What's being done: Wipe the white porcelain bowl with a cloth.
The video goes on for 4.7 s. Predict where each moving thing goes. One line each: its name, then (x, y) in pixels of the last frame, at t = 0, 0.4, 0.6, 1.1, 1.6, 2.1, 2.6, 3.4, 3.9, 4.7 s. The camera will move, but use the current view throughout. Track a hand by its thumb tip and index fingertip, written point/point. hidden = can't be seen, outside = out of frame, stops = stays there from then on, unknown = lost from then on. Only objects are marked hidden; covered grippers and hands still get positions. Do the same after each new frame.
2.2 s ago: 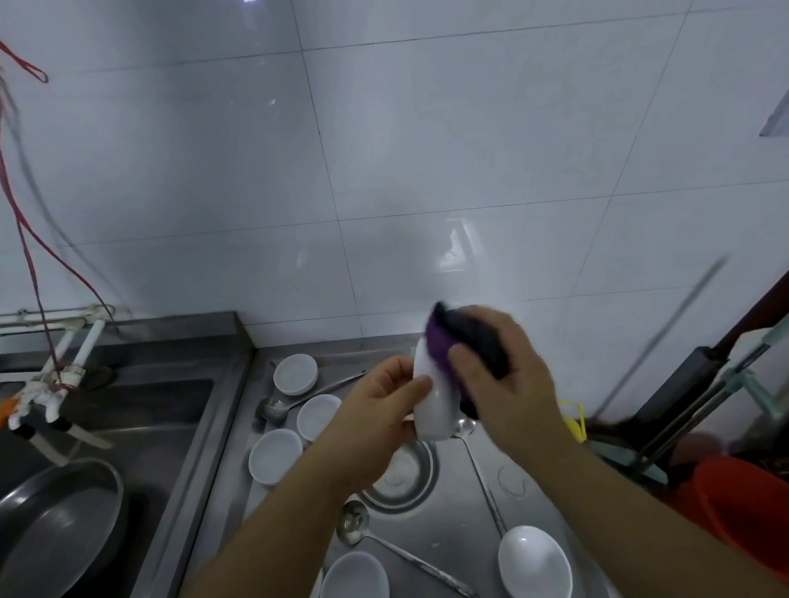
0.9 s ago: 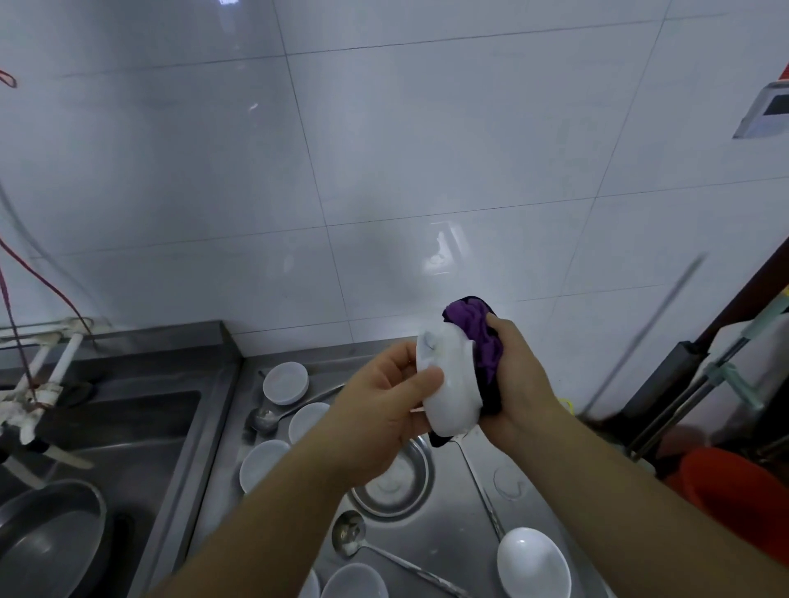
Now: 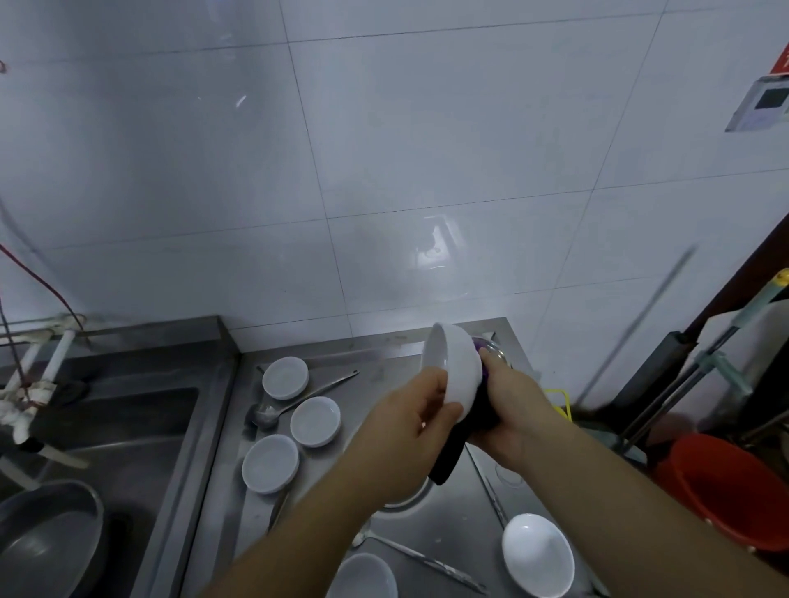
purple and black cloth: (471, 407) (469, 410) (481, 413) (527, 445) (565, 444) (551, 443) (544, 434) (568, 499) (526, 467) (422, 410)
white porcelain bowl: (452, 370) (424, 387) (428, 399) (487, 417) (531, 422) (526, 431) (522, 433) (524, 445) stops
white porcelain bowl: (538, 555) (538, 555) (538, 555) (538, 555) (538, 555) (538, 555) (538, 555) (537, 552) (491, 486) (394, 412)
left hand: (457, 403)/(461, 393) (440, 426)/(441, 419) (445, 437)/(451, 427) (434, 418)/(452, 425) (493, 440)/(498, 436) (495, 454)/(500, 446) (488, 462)/(498, 455) (508, 549)/(502, 539) (471, 500)/(469, 500) (397, 401)/(411, 395)
right hand: (473, 349)/(449, 358) (463, 350)/(468, 361) (456, 381)/(476, 375) (519, 411)/(519, 403) (543, 432)/(558, 423) (544, 451)/(557, 442) (540, 451)/(549, 440) (557, 520)/(571, 504) (514, 472)/(520, 459) (413, 440)/(401, 388)

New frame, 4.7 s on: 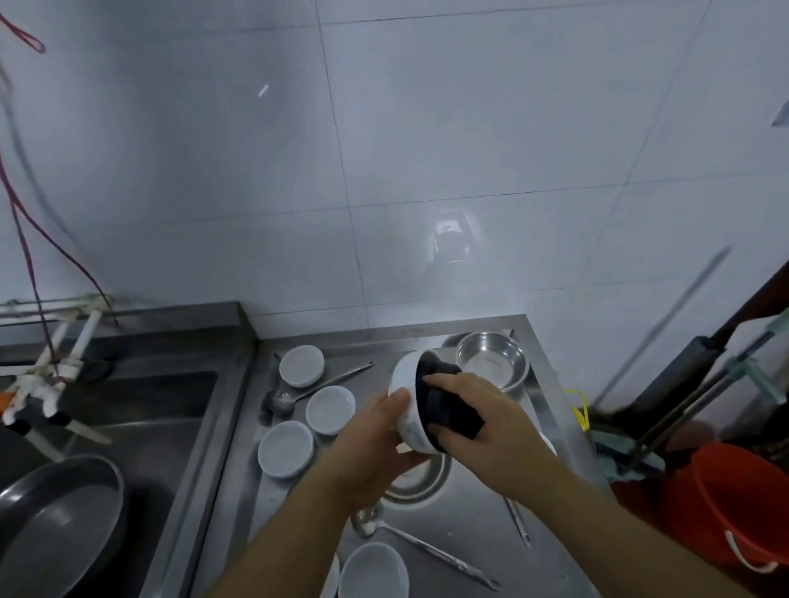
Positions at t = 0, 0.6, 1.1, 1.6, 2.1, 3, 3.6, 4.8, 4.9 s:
purple and black cloth: (446, 401) (462, 454) (431, 407) (410, 387) (424, 418) (428, 447) (438, 382) (453, 376) (451, 366)
white porcelain bowl: (417, 401) (400, 399) (383, 387) (384, 381) (389, 400) (415, 388) (373, 397) (416, 402) (414, 400)
left hand: (422, 390)/(432, 386) (410, 389)/(401, 376) (390, 378)/(407, 365) (387, 369)/(387, 356) (402, 407)/(390, 375) (373, 410)/(401, 406) (365, 387)/(374, 381) (395, 406)/(409, 366) (387, 394)/(408, 370)
right hand: (436, 430)/(425, 377) (420, 409)/(413, 411) (416, 365)/(392, 383) (403, 382)/(392, 369) (410, 379)/(388, 375) (452, 355)/(415, 364) (448, 344)/(445, 336) (439, 344)/(427, 355) (445, 338)/(436, 342)

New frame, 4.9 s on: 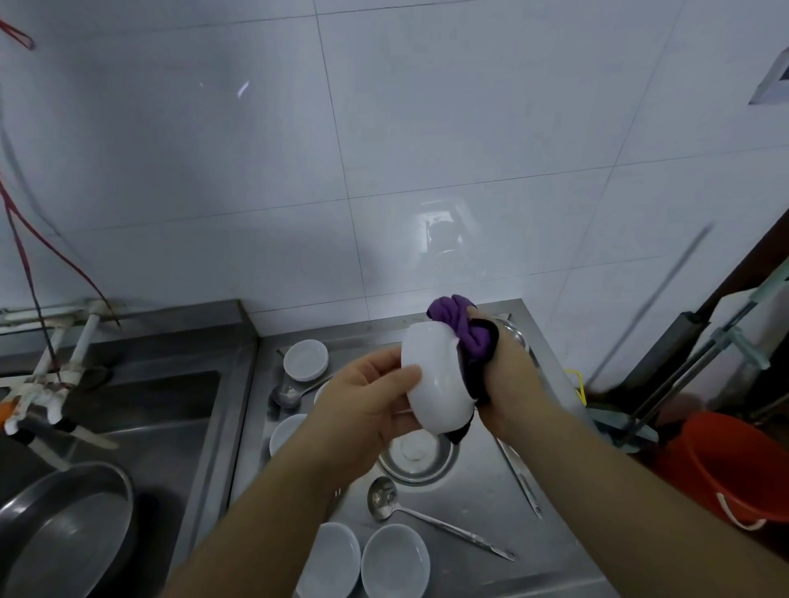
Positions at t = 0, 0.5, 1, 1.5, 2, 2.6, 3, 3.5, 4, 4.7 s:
purple and black cloth: (469, 343) (492, 378) (479, 399) (474, 395) (496, 437) (576, 485) (613, 486) (579, 429) (572, 424) (532, 464)
white porcelain bowl: (436, 376) (460, 376) (454, 369) (425, 387) (459, 414) (526, 464) (561, 468) (545, 428) (539, 425) (536, 424)
left hand: (413, 370)/(428, 348) (455, 423)/(467, 397) (449, 409)/(462, 391) (439, 429)/(436, 423) (435, 410)/(434, 387) (493, 456)/(504, 454) (527, 462)/(528, 462) (516, 430)/(523, 424) (507, 427)/(514, 422) (445, 509)/(440, 500)
right hand: (460, 317)/(453, 320) (458, 346)/(453, 363) (457, 349)/(441, 358) (474, 351)/(461, 352) (486, 401)/(485, 405) (554, 459)/(562, 451) (594, 469)/(598, 459) (575, 424)/(582, 418) (565, 421)/(572, 412) (531, 478)/(534, 461)

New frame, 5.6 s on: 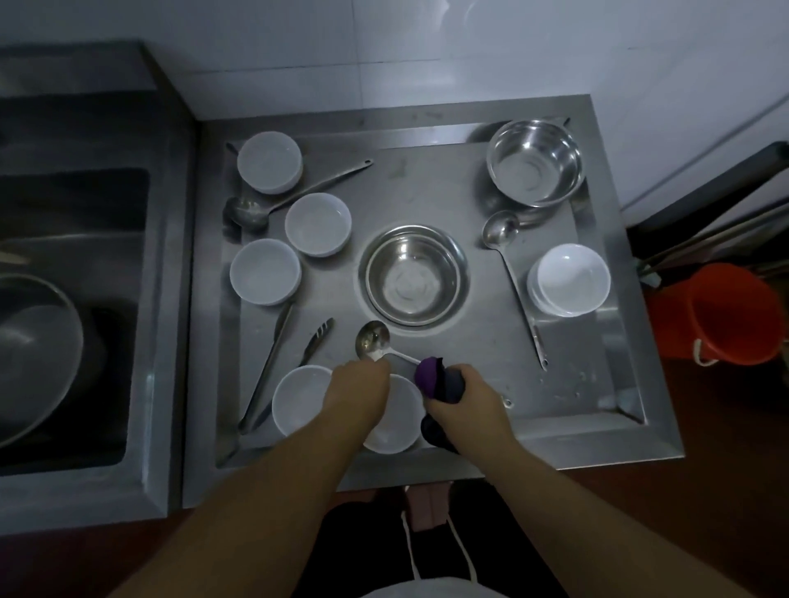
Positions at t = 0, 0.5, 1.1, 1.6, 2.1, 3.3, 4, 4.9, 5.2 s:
purple and black cloth: (439, 390) (470, 366) (422, 252) (394, 120) (346, 74) (338, 75) (434, 222) (427, 295) (505, 75)
white porcelain bowl: (392, 414) (410, 372) (386, 263) (295, 114) (272, 116) (254, 106) (299, 183) (313, 125) (264, 157)
left hand: (367, 388)/(375, 375) (374, 356)/(373, 358) (387, 285)/(399, 271) (240, 49)/(374, 97) (211, 59)/(320, 84) (157, 5)/(283, 65) (332, 254)/(291, 115) (176, 115)/(257, 79) (243, 110)/(288, 84)
right hand: (428, 404)/(441, 388) (450, 349)/(467, 337) (425, 271)/(450, 214) (349, 208)/(331, 10) (314, 134)/(268, 72) (311, 112)/(268, 38) (357, 51)/(313, 103) (490, 53)/(416, 96) unknown

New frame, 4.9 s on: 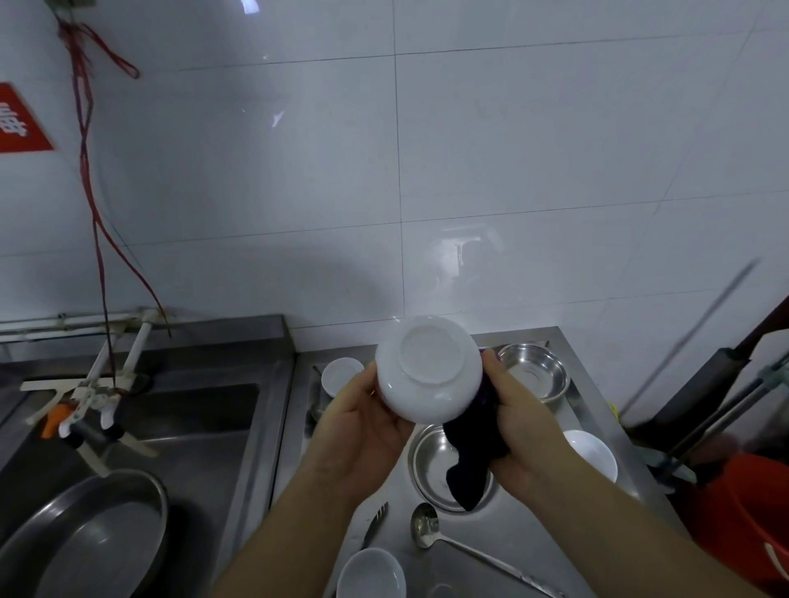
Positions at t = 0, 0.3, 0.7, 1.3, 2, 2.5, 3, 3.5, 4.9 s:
purple and black cloth: (475, 438) (489, 360) (439, 348) (489, 346) (509, 374) (490, 388) (499, 376) (508, 429) (660, 455)
white porcelain bowl: (428, 369) (424, 381) (437, 406) (453, 346) (481, 358) (464, 348) (454, 353) (475, 388) (614, 459)
left hand: (382, 367)/(409, 356) (418, 369)/(426, 359) (444, 390)/(455, 373) (452, 385)/(454, 344) (475, 396)/(483, 363) (471, 395)/(464, 397) (464, 398)/(456, 403) (467, 403)/(467, 378) (587, 453)/(585, 445)
right hand: (485, 347)/(459, 354) (520, 316)/(498, 301) (435, 341)/(433, 323) (484, 301)/(448, 310) (492, 322)/(471, 334) (488, 334)/(469, 342) (510, 325)/(501, 328) (503, 377)/(505, 369) (646, 455)/(658, 440)

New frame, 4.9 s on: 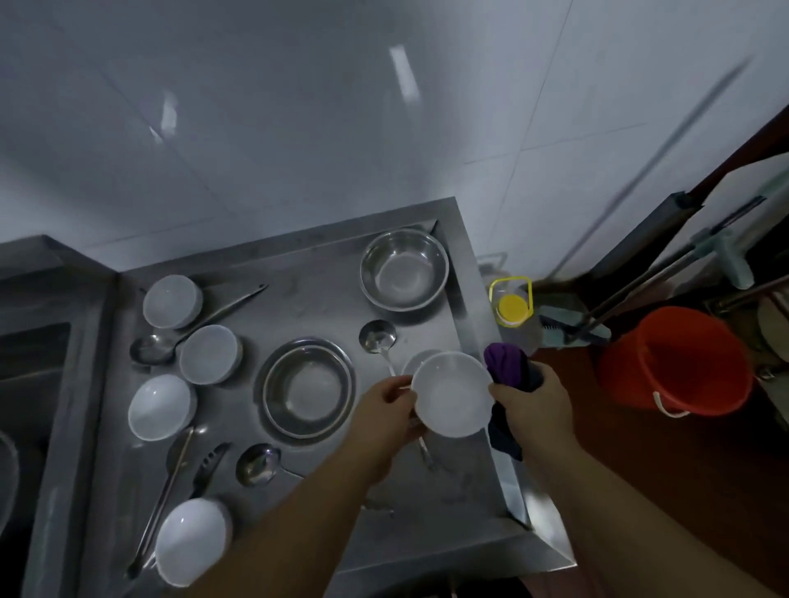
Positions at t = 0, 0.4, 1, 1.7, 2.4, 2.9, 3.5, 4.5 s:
purple and black cloth: (508, 385) (488, 368) (485, 366) (400, 448) (209, 524) (214, 532) (103, 528) outside
white porcelain bowl: (452, 393) (439, 383) (434, 382) stops
white porcelain bowl: (192, 541) (192, 541) (192, 541) (192, 541) (192, 541) (186, 544) (125, 515) outside
left hand: (415, 394)/(419, 382) (403, 381)/(407, 374) (398, 380)/(401, 367) (294, 472)/(295, 450) (144, 558)/(157, 541) (163, 556)/(169, 538) (111, 525)/(120, 515) outside
right hand: (491, 386)/(511, 366) (475, 379)/(488, 362) (470, 377)/(487, 359) (403, 474)/(403, 451) (215, 549)/(212, 513) (218, 561)/(215, 524) (83, 513)/(120, 490) outside

